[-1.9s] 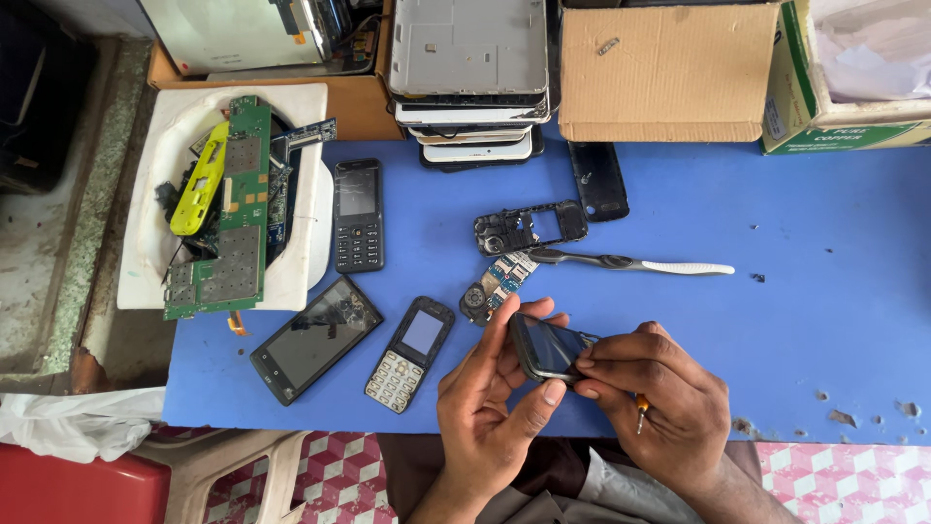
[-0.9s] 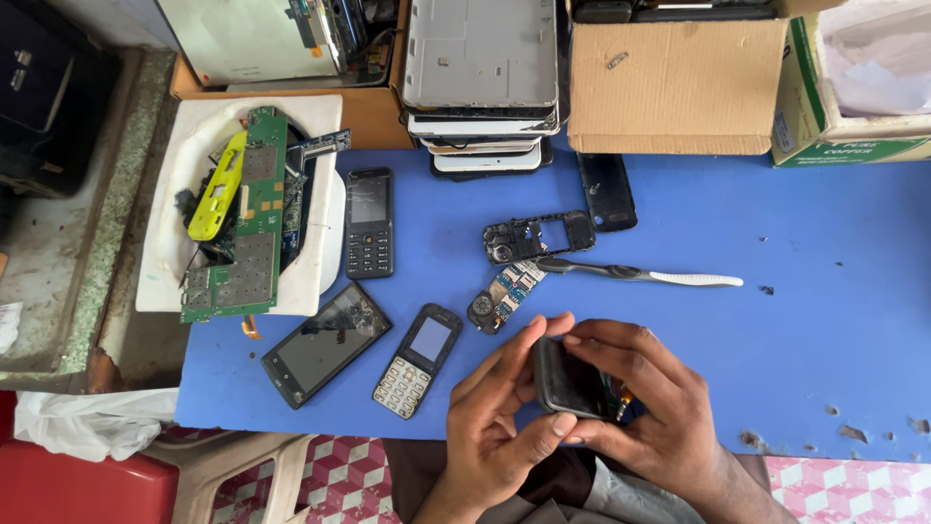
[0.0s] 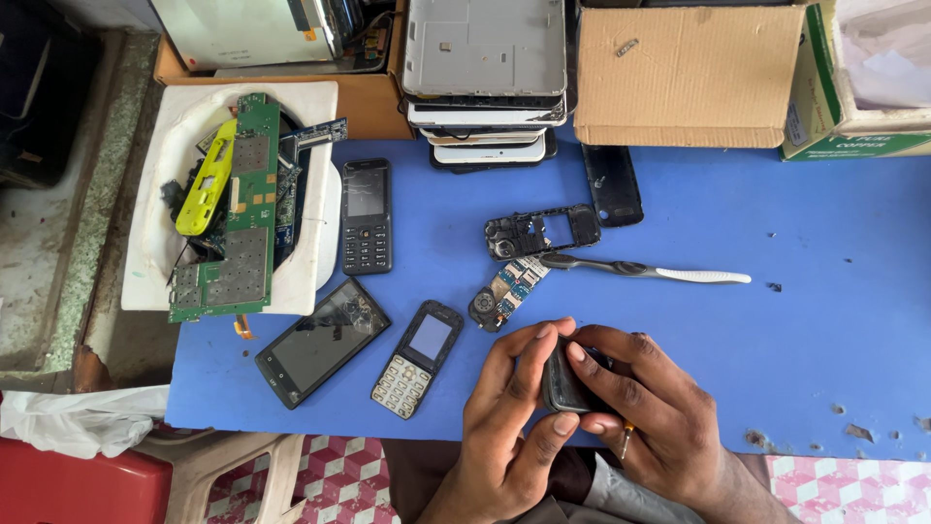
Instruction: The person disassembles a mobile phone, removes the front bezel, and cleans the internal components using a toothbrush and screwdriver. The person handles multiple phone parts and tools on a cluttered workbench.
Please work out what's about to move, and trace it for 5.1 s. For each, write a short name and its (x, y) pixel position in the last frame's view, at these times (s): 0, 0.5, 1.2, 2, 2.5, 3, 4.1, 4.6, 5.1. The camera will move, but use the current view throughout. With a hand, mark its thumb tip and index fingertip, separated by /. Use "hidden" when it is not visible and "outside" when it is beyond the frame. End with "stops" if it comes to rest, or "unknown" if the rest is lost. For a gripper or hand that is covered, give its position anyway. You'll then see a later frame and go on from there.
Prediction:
black phone front bezel: (567, 380) (573, 376) (589, 367) (582, 362) (581, 363) (575, 360) (569, 361) (570, 364) (576, 382)
phone circuit board with screen: (567, 383) (573, 379) (587, 369) (580, 365) (578, 366) (573, 363) (567, 364) (569, 367) (573, 384)
black phone rear housing frame: (554, 390) (555, 389) (568, 396) (557, 394) (562, 400) (570, 411) stops
small orange screwdriver: (627, 432) (627, 421) (610, 422) (594, 423) (601, 431) (608, 432) (600, 428) (648, 421) (697, 413)
left hand: (571, 410)/(554, 327) (571, 405)/(548, 320) (601, 402)/(537, 322) (605, 406)/(527, 347) (613, 408)/(534, 363) (615, 411)/(548, 381) (611, 411)/(541, 384) (612, 412)/(533, 380) (553, 411)/(514, 318)
right hand: (573, 421)/(572, 344) (571, 423)/(584, 339) (635, 456)/(620, 394) (634, 457)/(619, 434) (646, 466)/(626, 440) (656, 460)/(632, 441) (647, 482)/(628, 451) (619, 444)/(620, 444) (638, 426)/(662, 359)

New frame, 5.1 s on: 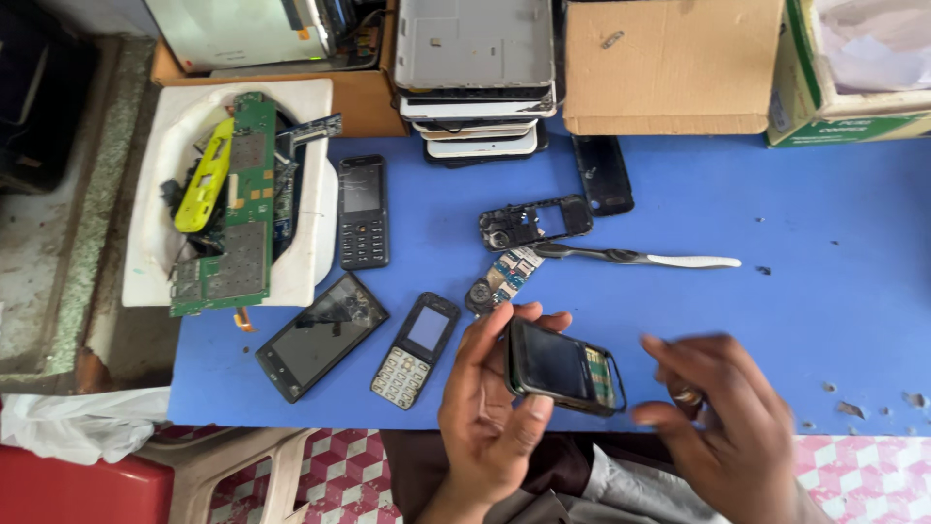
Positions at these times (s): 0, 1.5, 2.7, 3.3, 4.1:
black phone front bezel: (567, 367) (578, 320) (616, 296) (760, 242) (655, 193)
phone circuit board with screen: (564, 368) (562, 348) (563, 355) (558, 324) (553, 323)
black phone rear housing frame: (557, 399) (552, 379) hidden hidden hidden
small orange screwdriver: (687, 396) (670, 367) (724, 329) (731, 272) (741, 196)
left hand: (545, 395)/(506, 306) (524, 355)/(509, 283) (513, 347)/(513, 288) (514, 326)/(500, 264) (502, 326)/(501, 266)
right hand: (629, 411)/(651, 344) (633, 358)/(619, 329) (683, 317)/(658, 324) (851, 268)/(846, 262) (707, 198)/(703, 172)

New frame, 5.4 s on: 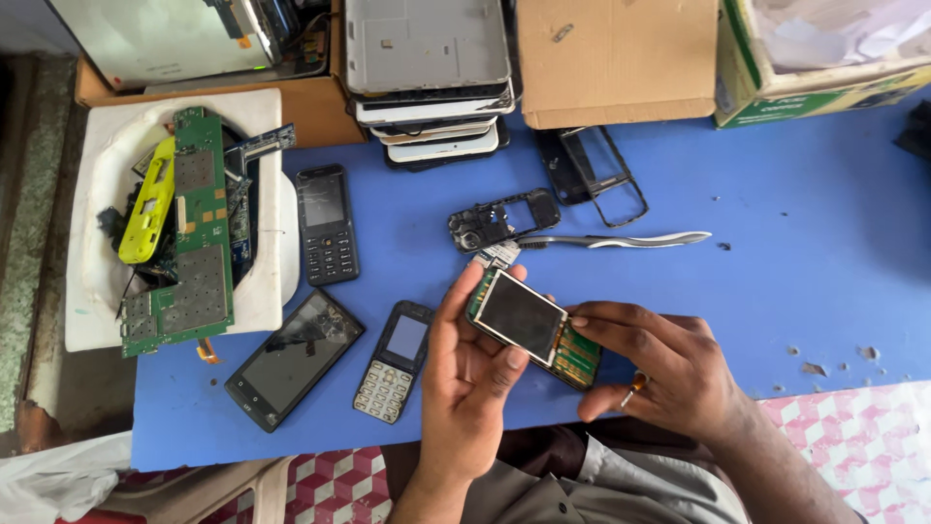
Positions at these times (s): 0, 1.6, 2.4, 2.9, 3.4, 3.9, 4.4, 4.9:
phone circuit board with screen: (534, 327) hidden (549, 345) (542, 335) (571, 328) (639, 292) (646, 316) (635, 319)
black phone rear housing frame: hidden hidden hidden (524, 363) (541, 344) (526, 318) (544, 317) (566, 357)
small orange screwdriver: (636, 386) hidden (679, 408) (657, 424) (674, 428) (724, 373) (765, 328) outside
right hand: (578, 417)/(590, 326) (625, 393)/(614, 363) (601, 431)/(613, 341) (591, 417)/(603, 330) (617, 383)/(619, 330) (721, 317)/(705, 298) (720, 310)/(705, 293) (908, 284)/(916, 244)

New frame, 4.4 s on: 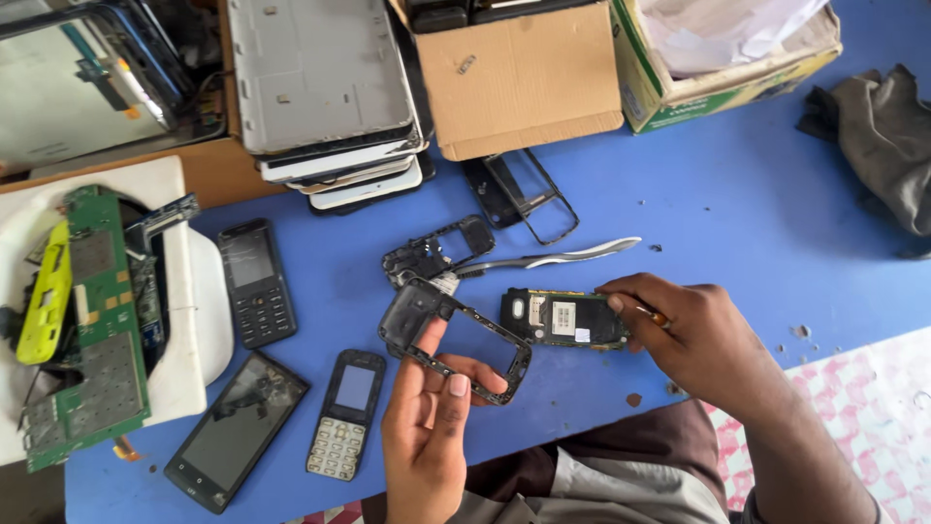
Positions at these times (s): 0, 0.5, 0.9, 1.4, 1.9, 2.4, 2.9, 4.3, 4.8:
black phone rear housing frame: (455, 339) (485, 374) (489, 360) (493, 358) (491, 356) (459, 348) (408, 359) (476, 401) (480, 397)
small orange screwdriver: (658, 317) (783, 240) (756, 246) (669, 166) (655, 152) stops
gray and white toothbrush: (547, 261) (547, 261) (547, 261) (547, 261) (547, 261) (547, 261) (566, 268) (537, 373) (579, 349)
left hand: (460, 377)/(442, 317) (460, 383)/(469, 337) (482, 388)/(477, 347) (497, 390)/(484, 354) (494, 387)/(486, 346) (449, 384)/(462, 369) (406, 383)/(424, 371) (422, 380)/(457, 327) (435, 372)/(472, 327)
right hand: (619, 306)/(607, 290) (770, 258)/(770, 222) (743, 253)/(757, 216) (683, 179)/(681, 145) (721, 156)/(719, 146) (611, 284)/(597, 255) (608, 287)/(578, 261) (582, 379)/(544, 351) (614, 360)/(577, 335)

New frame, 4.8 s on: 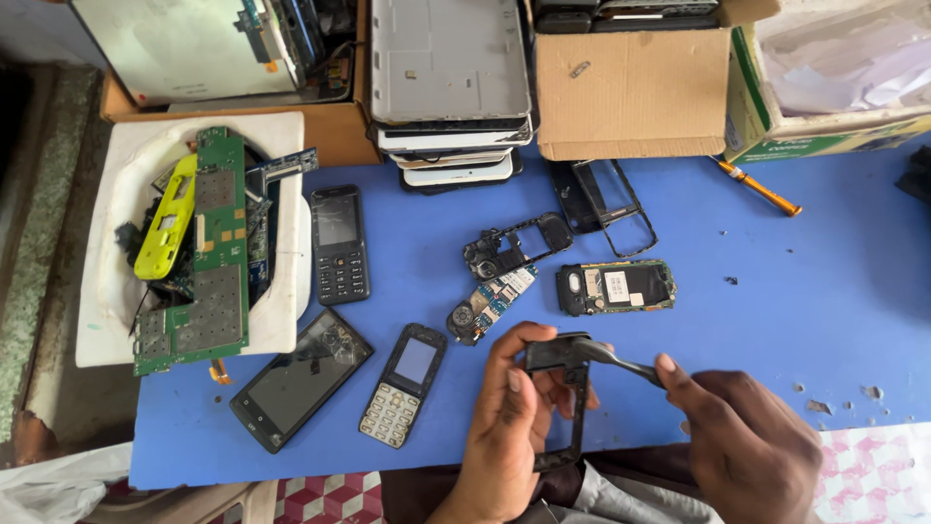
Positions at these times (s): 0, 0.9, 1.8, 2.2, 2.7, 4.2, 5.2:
black phone rear housing frame: (556, 399) (546, 383) (476, 367) (441, 359) (457, 386) (303, 450) (417, 408)
gray and white toothbrush: (650, 374) (636, 407) (569, 440) (602, 409) (576, 437) (545, 438) (794, 444)
left hand: (518, 366)/(554, 331) (504, 365)/(541, 310) (399, 381)/(456, 300) (348, 369)/(402, 288) (367, 397)/(419, 306) outside/(256, 417) (338, 429)/(396, 371)
right hand: (688, 391)/(657, 359) (650, 414)/(633, 391) (596, 452)/(570, 432) (640, 449)/(609, 416) (620, 448)/(592, 424) (616, 489)/(578, 444) (812, 520)/(801, 486)

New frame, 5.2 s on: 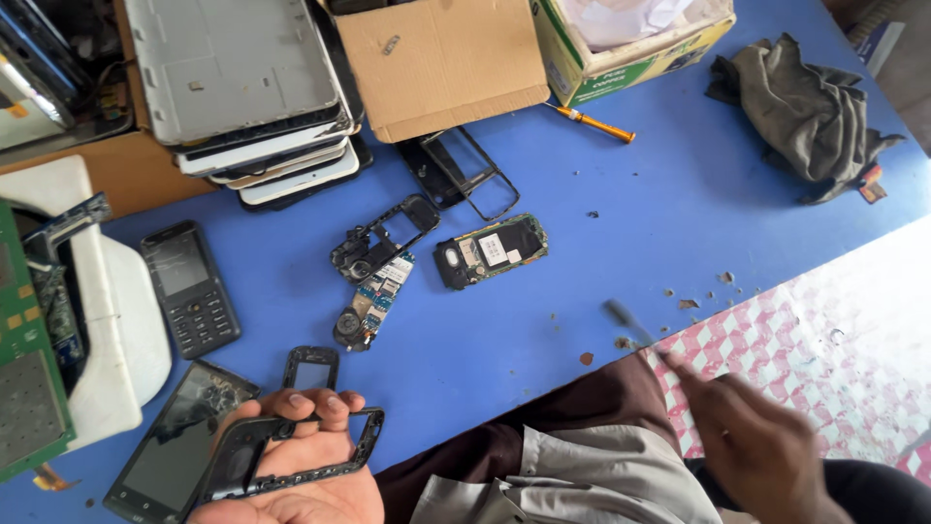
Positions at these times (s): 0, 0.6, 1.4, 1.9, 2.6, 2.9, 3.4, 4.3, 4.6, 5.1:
phone circuit board with screen: (492, 252) (492, 252) (492, 252) (492, 252) (506, 218) stops
black phone rear housing frame: (295, 453) (277, 446) (310, 431) (306, 426) (298, 423) (298, 425) (303, 430) (289, 422) stops
gray and white toothbrush: (658, 351) (577, 330) (484, 349) (576, 325) (564, 291) (619, 274) (604, 304) (598, 366) (493, 440) (584, 406)
left hand: (199, 515)/(259, 421) (176, 521)/(252, 405) (208, 478)/(290, 384) (203, 467)/(289, 378) (195, 460)/(281, 374) (194, 468)/(275, 379) (199, 470)/(278, 381) (187, 467)/(269, 383) stops
right hand: (678, 413)/(663, 388) (589, 378)/(562, 337) (540, 389)/(504, 353) (605, 363)/(578, 329) (601, 337)/(575, 297) (632, 322)/(621, 297) (629, 353)/(610, 312) (621, 415)/(601, 380) (574, 465)/(528, 437) (618, 435)/(593, 406)

